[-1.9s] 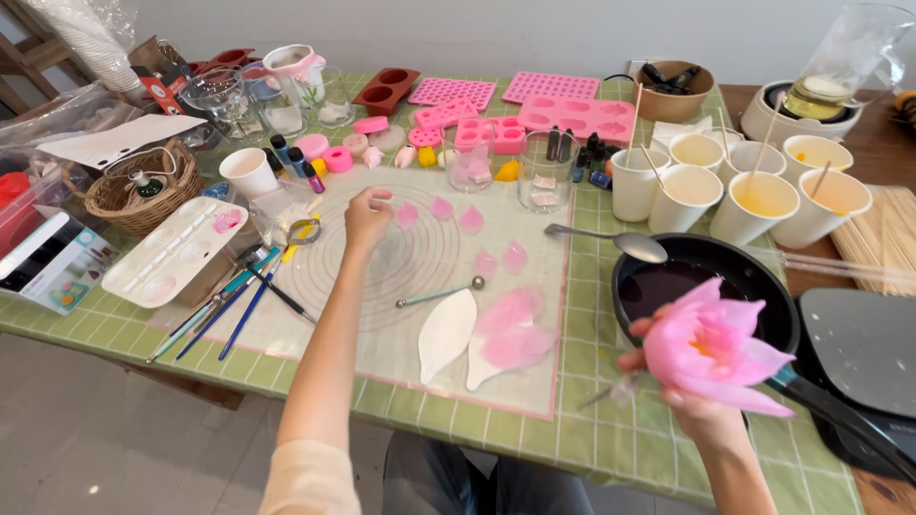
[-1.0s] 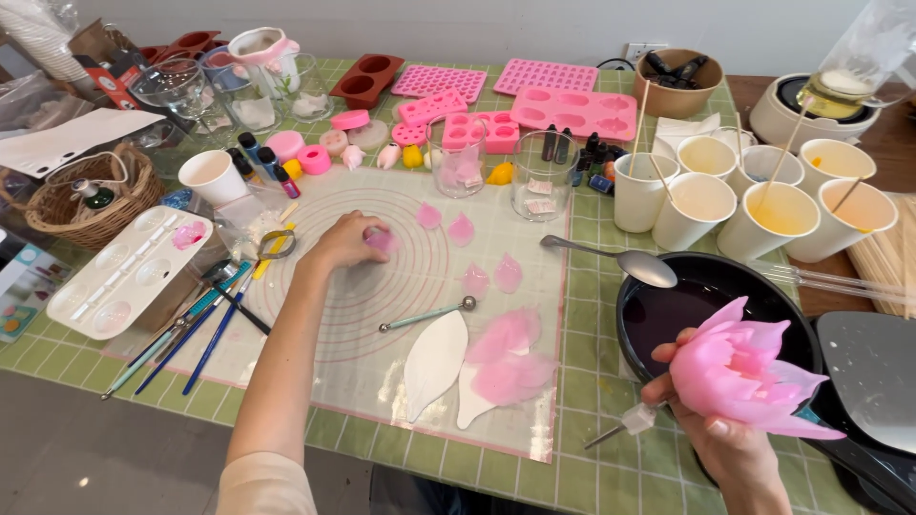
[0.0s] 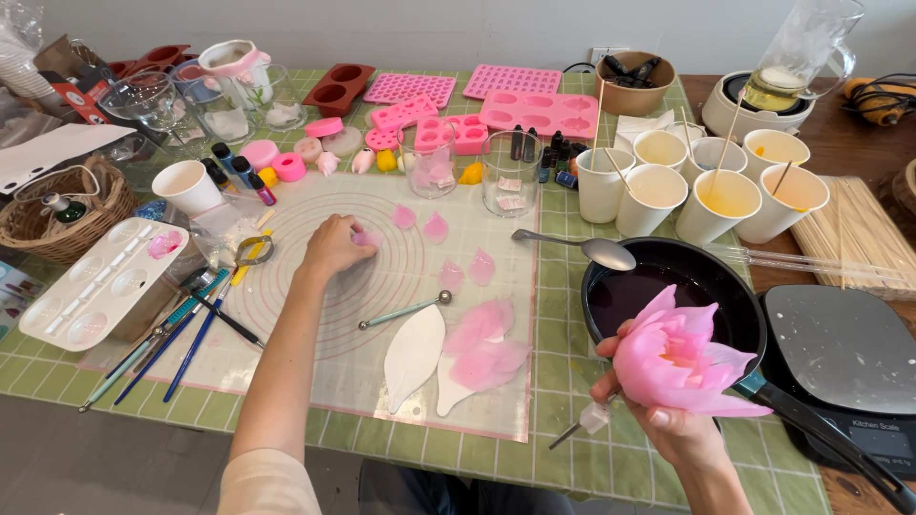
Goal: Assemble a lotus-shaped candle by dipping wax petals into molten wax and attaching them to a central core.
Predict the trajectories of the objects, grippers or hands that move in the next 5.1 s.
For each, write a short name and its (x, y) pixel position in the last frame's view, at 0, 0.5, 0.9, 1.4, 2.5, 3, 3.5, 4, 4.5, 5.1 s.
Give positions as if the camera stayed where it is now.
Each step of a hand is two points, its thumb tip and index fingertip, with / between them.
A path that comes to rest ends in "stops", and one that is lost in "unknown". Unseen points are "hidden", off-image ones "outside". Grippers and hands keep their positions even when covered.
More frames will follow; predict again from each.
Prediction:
pink wax lotus flower: (678, 358) (682, 356) (688, 353) (751, 361) (900, 487) (858, 463) (714, 396) (657, 409) (641, 400) (642, 404)
small pink wax petal: (365, 239) (365, 229) (359, 224) (372, 218) hidden hidden (575, 335) (562, 405) (579, 419) (604, 423)
left hand: (373, 252)/(358, 235) (372, 234)/(352, 234) (366, 233)/(350, 228) (378, 233)/(360, 218) (619, 313)/(621, 306) (627, 315)/(625, 296) (555, 352)/(578, 316) (532, 413)/(581, 371) (545, 420)/(580, 400) (569, 445)/(639, 381)
right hand: (656, 420)/(629, 328) (662, 420)/(634, 329) (668, 414)/(639, 325) (731, 413)/(700, 323) outside/(831, 415) outside/(776, 400) (650, 457)/(665, 330) (589, 469)/(600, 349) (585, 462)/(607, 376) (584, 466)/(608, 378)

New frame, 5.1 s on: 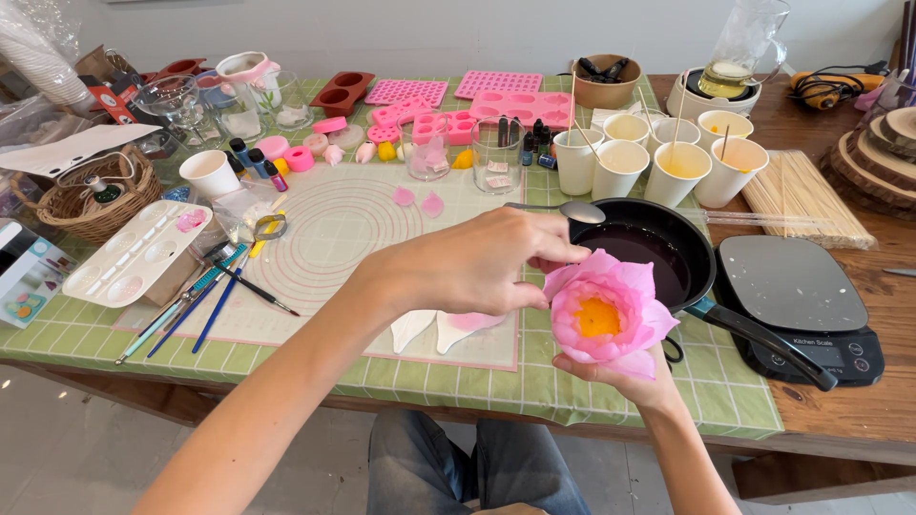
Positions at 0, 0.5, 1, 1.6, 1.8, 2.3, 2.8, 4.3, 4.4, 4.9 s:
pink wax lotus flower: (605, 312) (596, 307) (595, 307) (605, 303) (609, 293) (598, 295) (617, 291) (590, 295) (589, 296) (579, 297)
left hand: (539, 308)/(589, 258) (545, 305)/(575, 258) (540, 294)/(566, 256) (544, 297)/(562, 252) (538, 296)/(544, 270) (555, 276)/(577, 250) (541, 287)/(556, 260) (530, 295)/(554, 281) (529, 295)/(552, 282) (510, 261)/(534, 267)
right hand: (560, 365)/(578, 295) (554, 359)/(570, 297) (553, 358)/(572, 290) (557, 348)/(573, 286) (559, 339)/(573, 284) (551, 344)/(562, 280) (568, 337)/(571, 276) (546, 332)/(564, 287) (545, 332)/(562, 292) (535, 329)/(556, 289)

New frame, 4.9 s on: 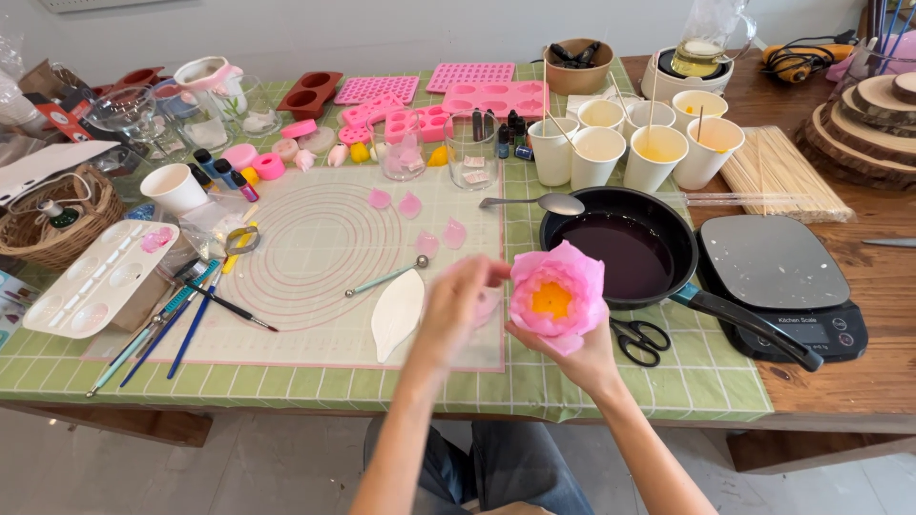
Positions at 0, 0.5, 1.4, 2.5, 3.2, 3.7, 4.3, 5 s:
pink wax lotus flower: (557, 295) (559, 289) (556, 290) (609, 277) (559, 296) (570, 322) (638, 275) (619, 267)
left hand: (483, 263)/(509, 267) (530, 272)/(530, 251) (530, 246)/(529, 257) (588, 322)/(560, 272) (507, 303)/(525, 269) (512, 325)/(511, 259) (445, 238)/(437, 208) (396, 205)/(403, 193)
right hand: (515, 330)/(533, 288) (516, 327)/(535, 277) (513, 331)/(525, 274) (590, 334)/(566, 272) (521, 341)/(546, 273) (540, 370)/(547, 303) (583, 314)/(590, 257) (603, 314)/(573, 258)

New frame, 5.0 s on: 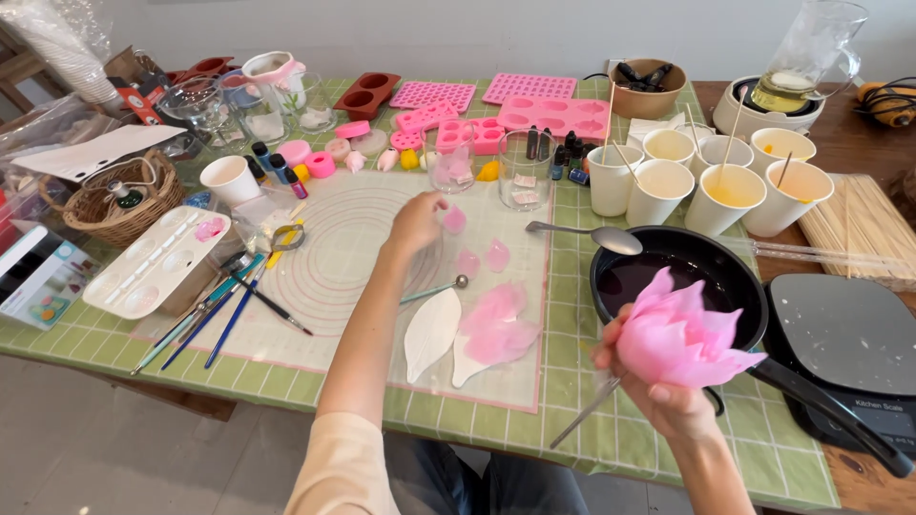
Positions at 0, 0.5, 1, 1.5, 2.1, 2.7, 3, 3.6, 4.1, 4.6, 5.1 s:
pink wax lotus flower: (681, 336) (651, 352) (690, 387) (893, 443) (911, 459) (791, 418) (750, 413) (726, 394) (708, 387) (721, 380) (666, 350)
small pink wax petal: (454, 219) (462, 215) (510, 199) (681, 304) (684, 316) (687, 331) (795, 370) (829, 408) (870, 454) hidden hidden
left hand: (432, 220)/(441, 207) (441, 234)/(462, 217) (504, 221)/(508, 191) (640, 297)/(677, 278) (638, 306)/(677, 293) (612, 305)/(651, 285) (658, 333)/(729, 289) (674, 372)/(812, 349) (654, 382)/(765, 337) (648, 382)/(710, 294) (599, 375)/(617, 323)
right hand: (657, 392)/(625, 315) (607, 405)/(600, 336) (628, 424)/(631, 360) (832, 489)/(819, 390) (841, 503)/(830, 400) (704, 443)/(730, 366) (673, 444)/(723, 345) (662, 433)/(695, 366) (646, 434)/(681, 356) (652, 422)/(692, 349) (605, 376)/(635, 337)

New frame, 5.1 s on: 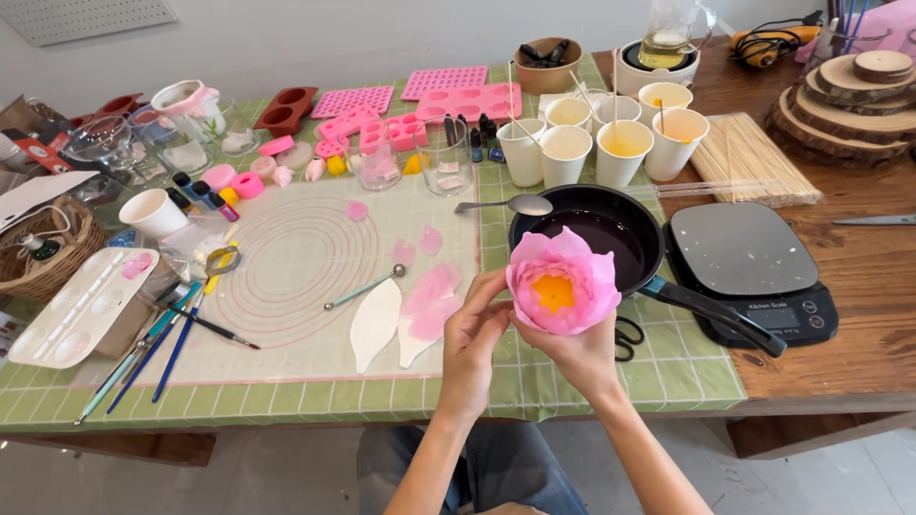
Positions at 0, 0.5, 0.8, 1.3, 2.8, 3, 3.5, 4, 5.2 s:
pink wax lotus flower: (561, 285) (560, 290) (558, 291) (559, 294) (544, 269) (547, 270) (545, 279) (545, 292) (554, 290)
left hand: (508, 318)/(515, 269) (501, 330)/(513, 276) (496, 328)/(509, 279) (492, 327)/(484, 275) (473, 300)/(498, 271) (474, 303)/(496, 268) (477, 292)/(491, 279) (487, 275)/(495, 260) (492, 265)/(497, 251)
right hand: (515, 318)/(536, 280) (511, 325)/(532, 279) (507, 328)/(529, 282) (513, 335)/(532, 284) (501, 310)/(516, 266) (502, 310)/(515, 268) (507, 331)/(514, 272) (525, 361)/(513, 286) (530, 348)/(530, 279)

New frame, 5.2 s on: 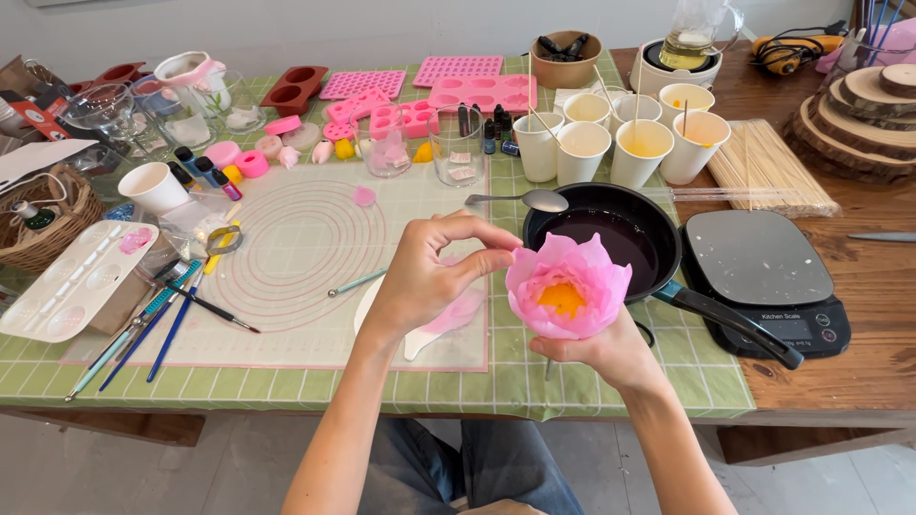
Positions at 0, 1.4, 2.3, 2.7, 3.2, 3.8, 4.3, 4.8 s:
pink wax lotus flower: (567, 289) (598, 272) (662, 272) (663, 269) (654, 266) (620, 251) (577, 269) (576, 287)
left hand: (509, 260)/(514, 246) (514, 294)/(509, 258) (583, 313)/(584, 279) (584, 311)/(579, 280) (577, 308)/(564, 278) (589, 312)/(543, 241) (534, 311)/(510, 239) (536, 332)/(537, 254)
right hand: (539, 347)/(541, 277) (555, 322)/(559, 260) (648, 314)/(616, 250) (643, 311)/(618, 250) (624, 308)/(604, 245) (584, 296)/(596, 242) (543, 334)/(556, 271) (534, 340)/(545, 271)

